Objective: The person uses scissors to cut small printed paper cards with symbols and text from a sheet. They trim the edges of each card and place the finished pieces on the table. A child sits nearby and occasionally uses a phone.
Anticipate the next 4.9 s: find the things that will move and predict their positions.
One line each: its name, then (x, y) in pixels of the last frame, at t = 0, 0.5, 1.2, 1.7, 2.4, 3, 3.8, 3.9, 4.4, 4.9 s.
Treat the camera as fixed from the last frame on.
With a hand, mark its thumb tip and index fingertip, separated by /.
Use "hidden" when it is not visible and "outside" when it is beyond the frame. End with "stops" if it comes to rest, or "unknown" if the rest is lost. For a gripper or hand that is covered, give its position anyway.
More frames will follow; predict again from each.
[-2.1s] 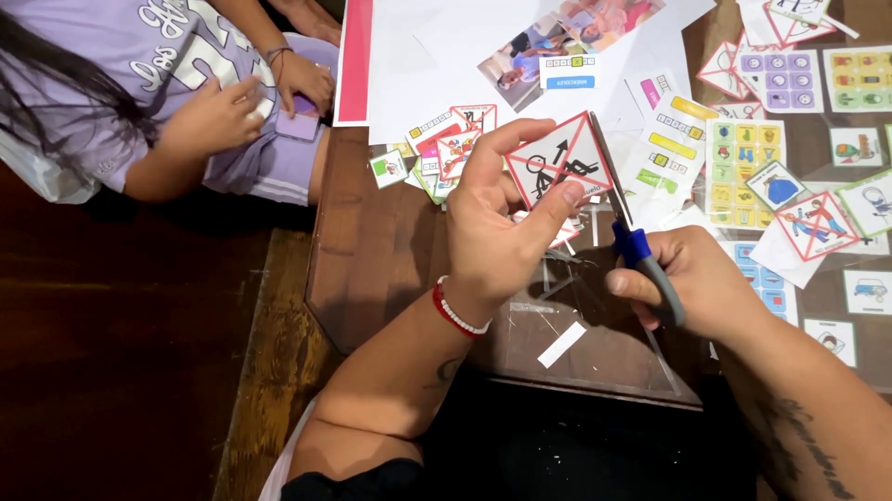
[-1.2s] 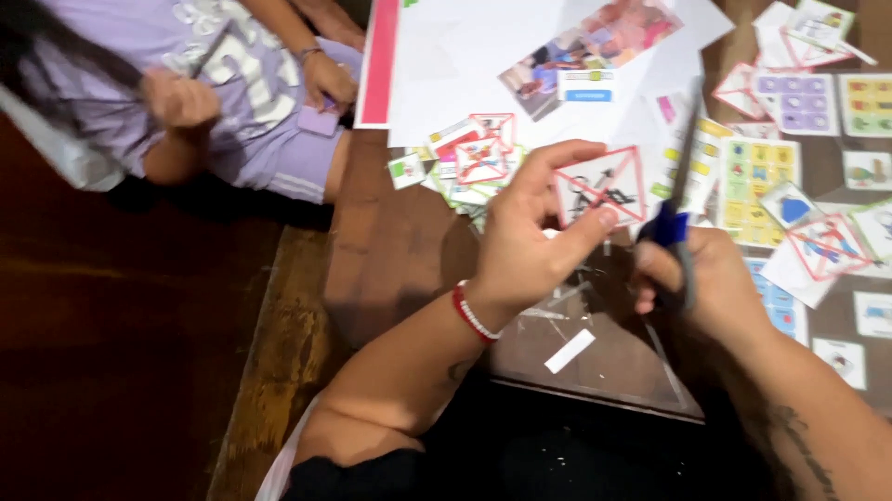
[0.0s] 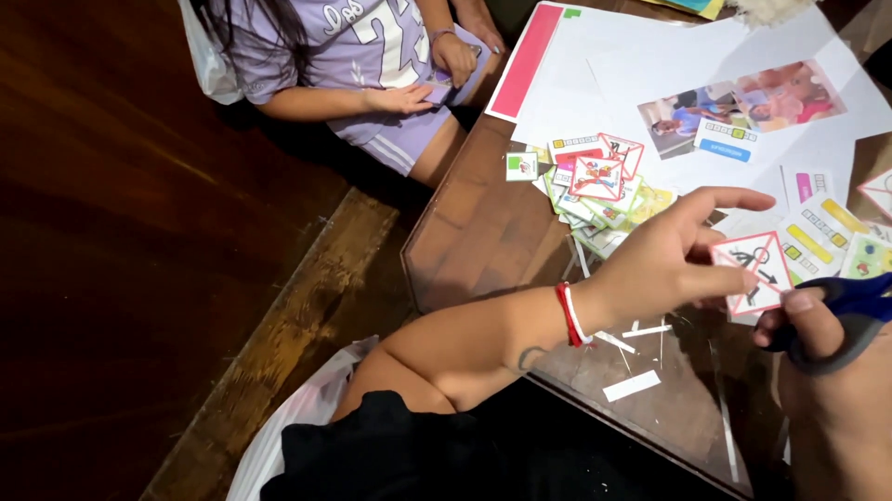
blue and gray scissors: (853, 306) (769, 301) (748, 310) (744, 307) (730, 311) (759, 304) (747, 303) (744, 304) (746, 311) (885, 297)
red crossed stick-figure card: (751, 273) (723, 228) (725, 239) (724, 239) (724, 225) (743, 246) (724, 254) (722, 254) (715, 247) (752, 286)
left hand: (752, 284)/(769, 209) (747, 251)/(746, 259) (758, 263)/(755, 266) (756, 263)/(755, 261) (747, 248)/(728, 270) (773, 282)/(756, 295) (717, 280)/(734, 271) (716, 281)/(733, 272) (705, 274)/(730, 245) (727, 302)/(743, 290)
right hand: (792, 293)/(787, 303) (726, 317)/(687, 336) (720, 353)/(684, 339) (712, 347)/(691, 347) (691, 367)/(675, 344) (720, 349)/(689, 339) (709, 342)/(699, 346) (707, 340)/(702, 342) (714, 348)/(718, 366) (773, 312)/(758, 321)

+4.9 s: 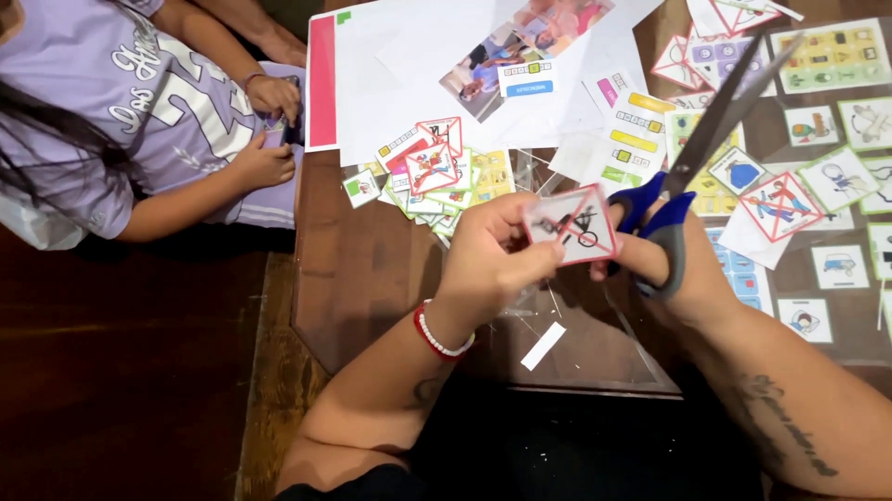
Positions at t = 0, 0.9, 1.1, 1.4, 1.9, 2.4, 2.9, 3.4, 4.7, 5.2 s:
blue and gray scissors: (672, 188) (580, 239) (580, 239) (582, 236) (581, 236) (581, 236) (581, 235) (584, 237) (581, 243) (598, 236)
red crossed stick-figure card: (571, 225) (524, 174) (524, 174) (524, 174) (523, 174) (524, 174) (524, 174) (515, 169) (518, 174) (547, 195)
left hand: (558, 250)/(567, 232) (525, 190)/(525, 207) (524, 191)/(523, 208) (527, 192)/(524, 213) (527, 191)/(526, 212) (527, 190)/(530, 207) (529, 191)/(531, 208) (521, 190)/(522, 209) (520, 192)/(518, 208) (545, 206)/(543, 222)
right hand: (594, 244)/(593, 253) (566, 305)/(554, 293) (566, 302)/(553, 288) (562, 299)/(559, 285) (558, 299)/(565, 282) (556, 296)/(565, 280) (555, 293)/(565, 281) (561, 279)/(581, 290) (563, 294)/(585, 308) (570, 291)/(591, 310)

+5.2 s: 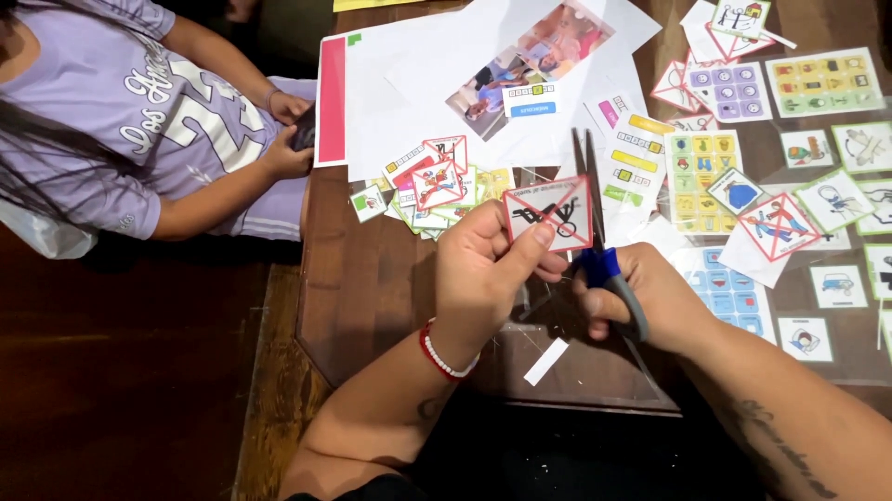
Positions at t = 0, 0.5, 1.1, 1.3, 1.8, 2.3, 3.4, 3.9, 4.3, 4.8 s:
blue and gray scissors: (598, 255) (592, 261) (585, 262) (584, 261) (584, 258) (585, 259) (653, 209) (709, 200) (695, 214) (855, 164)
red crossed stick-figure card: (548, 216) (529, 240) (519, 239) (518, 238) (518, 238) (519, 237) (564, 263) (584, 242) (572, 228) (443, 151)
left hand: (546, 227)/(544, 241) (514, 233)/(500, 264) (503, 232)/(484, 269) (503, 233)/(484, 270) (500, 235)/(485, 270) (501, 237)/(489, 272) (559, 259)/(561, 274) (591, 252)/(589, 254) (582, 236)/(578, 258) (433, 164)/(428, 139)
right hand: (570, 309)/(591, 327) (584, 334)/(581, 326) (575, 329)/(583, 325) (575, 328)/(583, 324) (575, 324)/(589, 322) (573, 326)/(591, 324) (614, 250)/(609, 279) (624, 236)/(617, 248) (612, 245)/(605, 253) (855, 124)/(815, 146)

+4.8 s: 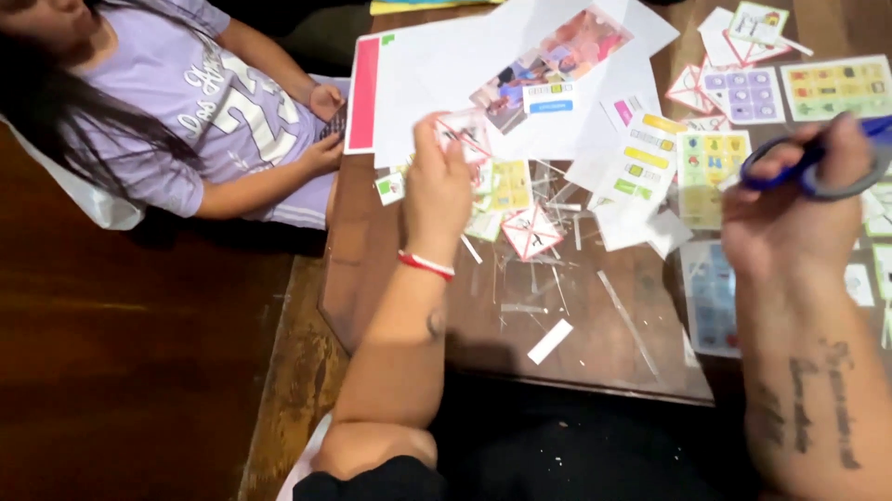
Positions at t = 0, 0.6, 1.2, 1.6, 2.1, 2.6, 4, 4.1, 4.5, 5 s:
blue and gray scissors: (843, 150) (878, 153) outside outside (890, 125) (778, 130) (769, 139) (782, 134) (833, 119) (834, 109)
red crossed stick-figure card: (463, 136) (427, 120) stops
green-bordered picture card: (666, 232) (666, 232) (666, 232) (666, 232) (675, 242) (620, 205) (595, 189) (589, 180) (623, 228) (622, 215)
clear plastic laminate scrap: hidden hidden hidden hidden hidden (662, 199) (634, 192) (638, 193) (688, 152) (711, 134)
left hand: (452, 144)/(448, 123) (552, 256)/(515, 224) (579, 260)/(562, 237) (675, 278)/(674, 221) (666, 249)/(681, 208) (614, 199)/(620, 177) (575, 181)/(575, 172) (574, 182)/(572, 180) (593, 237)/(606, 252) (595, 219)/(607, 235)
right hand: (843, 113)/(807, 134) outside/(876, 115) outside/(872, 121) (877, 99)/(841, 123) (856, 104)/(824, 131) (708, 148)/(698, 146) (678, 172)/(680, 181) (693, 165)/(691, 171) (758, 124)/(767, 129) (771, 120)/(782, 140)

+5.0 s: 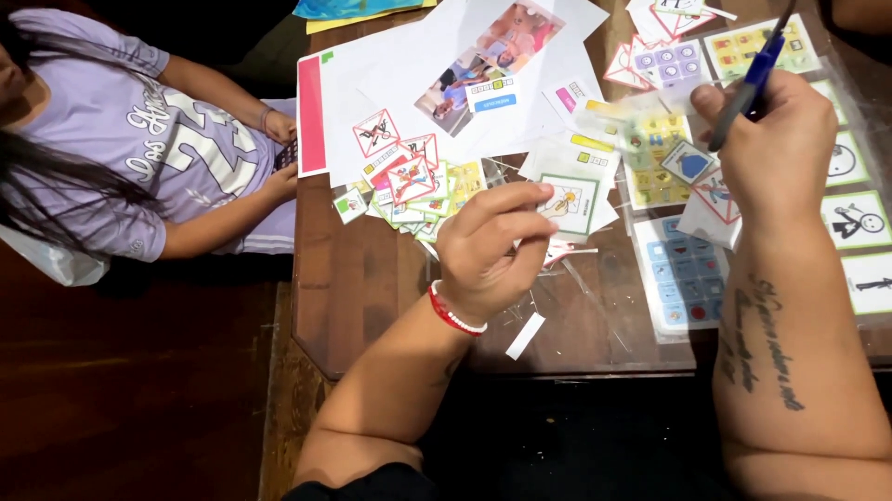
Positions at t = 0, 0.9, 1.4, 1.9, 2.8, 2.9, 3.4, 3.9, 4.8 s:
blue and gray scissors: (755, 72) (660, 135) (633, 157) (616, 172) (608, 170) (606, 170) (623, 164) (630, 153) (541, 234)
green-bordered picture card: (567, 203) (521, 174) (543, 170) (546, 195) (551, 196) (550, 197) (547, 189) (537, 191) (485, 173)
left hand: (538, 213)/(549, 228) (515, 176)/(507, 134) (534, 189)/(524, 181) (561, 197)/(558, 196) (564, 195)/(558, 203) (566, 194)/(559, 204) (551, 186)/(537, 215) (551, 187)/(555, 198) (486, 174)/(490, 211)
right hand: (700, 90)/(713, 108) (587, 186)/(587, 172) (573, 183)/(589, 162) (564, 203)/(572, 199) (563, 207)/(569, 208) (563, 207)/(567, 207) (568, 206)/(569, 206) (581, 185)/(564, 194) (532, 300)/(520, 284)

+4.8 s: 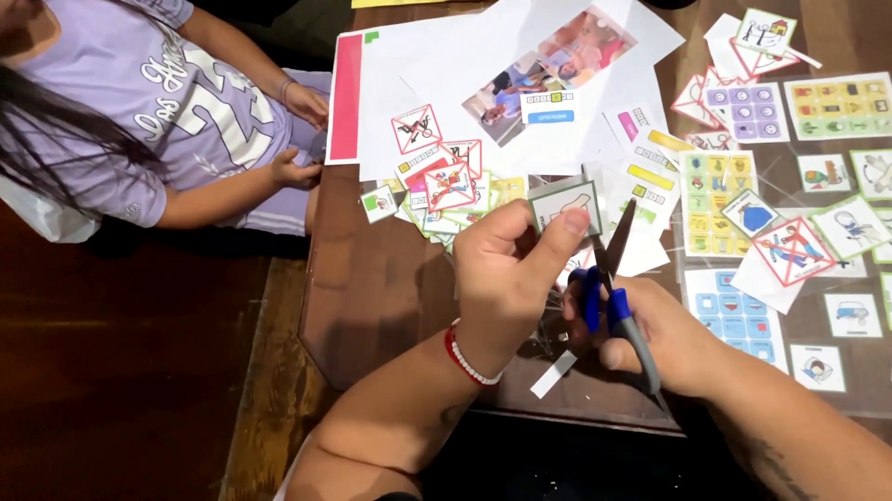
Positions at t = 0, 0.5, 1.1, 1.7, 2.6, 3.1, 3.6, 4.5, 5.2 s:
blue and gray scissors: (606, 281) (606, 282) (606, 280) (606, 280) (607, 281) (729, 232) (607, 283) (610, 278) (739, 218)
green-bordered picture card: (564, 210) (560, 207) (552, 204) (552, 205) (558, 213) (587, 244) (566, 237) (563, 236) (615, 250)
left hand: (566, 212)/(559, 252) (564, 211)/(544, 260) (565, 209)/(504, 265) (565, 212)/(501, 265) (571, 218)/(519, 269) (604, 248)/(596, 227) (597, 227)/(596, 251) (585, 228)/(583, 249) (625, 270)/(632, 263)
right hand: (596, 359)/(568, 327) (595, 353)/(589, 334) (593, 338)/(606, 348) (584, 330)/(602, 339) (577, 326)/(616, 359) (646, 259)/(633, 267) (578, 351)/(586, 323) (589, 334)/(598, 330) (652, 255)/(646, 259)

